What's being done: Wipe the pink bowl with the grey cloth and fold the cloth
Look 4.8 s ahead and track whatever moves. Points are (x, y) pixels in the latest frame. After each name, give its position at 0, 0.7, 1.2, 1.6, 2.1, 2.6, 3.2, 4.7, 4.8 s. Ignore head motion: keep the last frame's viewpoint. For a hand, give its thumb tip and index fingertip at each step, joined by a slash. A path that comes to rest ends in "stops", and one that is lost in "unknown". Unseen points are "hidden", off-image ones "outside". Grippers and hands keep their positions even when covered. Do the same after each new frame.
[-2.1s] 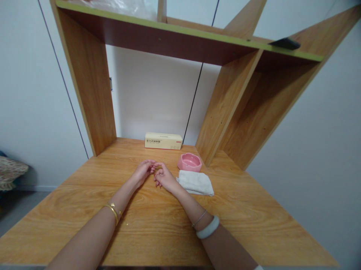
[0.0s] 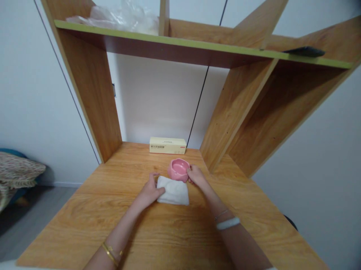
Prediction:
pink bowl: (179, 170) (139, 168) stops
grey cloth: (173, 191) (136, 189) (138, 189) (141, 189) (137, 189) stops
left hand: (163, 190)/(160, 176) (121, 201)/(130, 188) (123, 205)/(134, 190) (129, 196)/(134, 191) (144, 184)/(148, 182) (163, 178)/(165, 182) (174, 191)/(177, 196) (177, 201)/(182, 210) (177, 201)/(183, 210)
right hand: (187, 170)/(185, 171) (147, 166)/(146, 166) (153, 177)/(153, 175) (151, 186)/(151, 184) (158, 179)/(155, 178) (162, 177)/(158, 176) (174, 173)/(172, 169) (174, 175)/(171, 172) (175, 176)/(171, 172)

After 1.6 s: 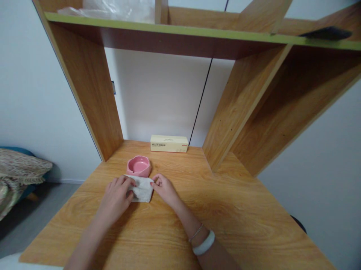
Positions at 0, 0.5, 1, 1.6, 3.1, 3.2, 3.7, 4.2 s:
left hand: (128, 195)/(134, 189) (144, 183)/(148, 181) (163, 177)/(165, 181) (175, 191)/(177, 196) (178, 200)/(183, 210) (178, 201)/(183, 210) (177, 201)/(183, 210) (154, 172)/(159, 175)
right hand: (151, 184)/(151, 183) (158, 178)/(156, 176) (163, 176)/(159, 174) (175, 172)/(173, 167) (176, 174)/(172, 170) (176, 174)/(172, 170) (175, 174)/(172, 170) (153, 184)/(156, 180)

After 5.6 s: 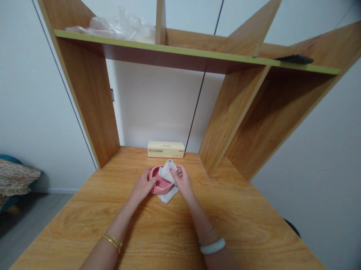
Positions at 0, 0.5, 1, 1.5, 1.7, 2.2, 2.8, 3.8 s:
pink bowl: (161, 181) (167, 177) (166, 178) (168, 175) (166, 179) (169, 174) (166, 176) (166, 176)
grey cloth: (169, 177) (174, 183) stops
left hand: (154, 177)/(155, 169) (166, 180)/(159, 162) (165, 187)/(160, 167) (169, 187)/(158, 165) (163, 190)/(158, 168) (171, 188)/(158, 168) (168, 185)/(154, 167) (168, 187)/(156, 167)
right hand: (173, 171)/(175, 166) (177, 178)/(176, 170) (177, 177)/(183, 164) (175, 175)/(180, 166) (175, 178)/(183, 165) (175, 175)/(181, 165) stops

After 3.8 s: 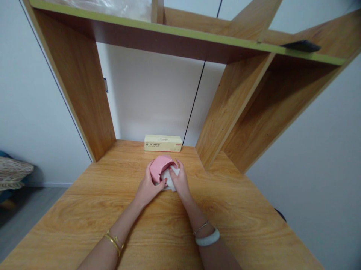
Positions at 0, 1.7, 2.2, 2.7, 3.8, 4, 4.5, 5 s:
pink bowl: (163, 169) (134, 162) (135, 162) (155, 166) (185, 169) stops
grey cloth: (170, 178) (158, 178) (159, 180) (184, 192) (187, 192) stops
left hand: (165, 180)/(153, 161) (133, 166)/(129, 170) (135, 166)/(131, 170) (153, 169)/(151, 172) (172, 189)/(174, 184) (153, 170)/(154, 176) (149, 172)/(147, 175) (149, 172)/(148, 176)
right hand: (171, 168)/(176, 159) (165, 176)/(162, 174) (173, 188)/(166, 181) (189, 188)/(188, 181) (195, 166)/(195, 166) (165, 166)/(163, 165) (147, 186)/(147, 174) (147, 186)/(147, 174)

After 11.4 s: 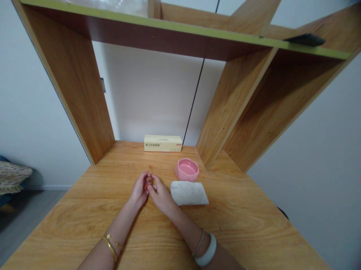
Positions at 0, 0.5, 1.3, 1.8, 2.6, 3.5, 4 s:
pink bowl: (187, 170) (187, 170) (187, 170) (187, 170) (187, 170) (185, 170) (145, 165)
grey cloth: (189, 194) (189, 194) (189, 194) (189, 194) (189, 194) (184, 194) (146, 194)
left hand: (150, 173)/(149, 177) (150, 174)/(149, 177) (150, 174)/(149, 177) (150, 173)/(149, 177) (158, 174)/(159, 175) (179, 170)/(179, 169) (141, 165)/(139, 165)
right hand: (148, 187)/(147, 176) (148, 187)/(147, 176) (148, 187)/(147, 176) (149, 187)/(148, 176) (174, 183)/(172, 183) (186, 207)/(187, 183) (154, 200)/(147, 195)

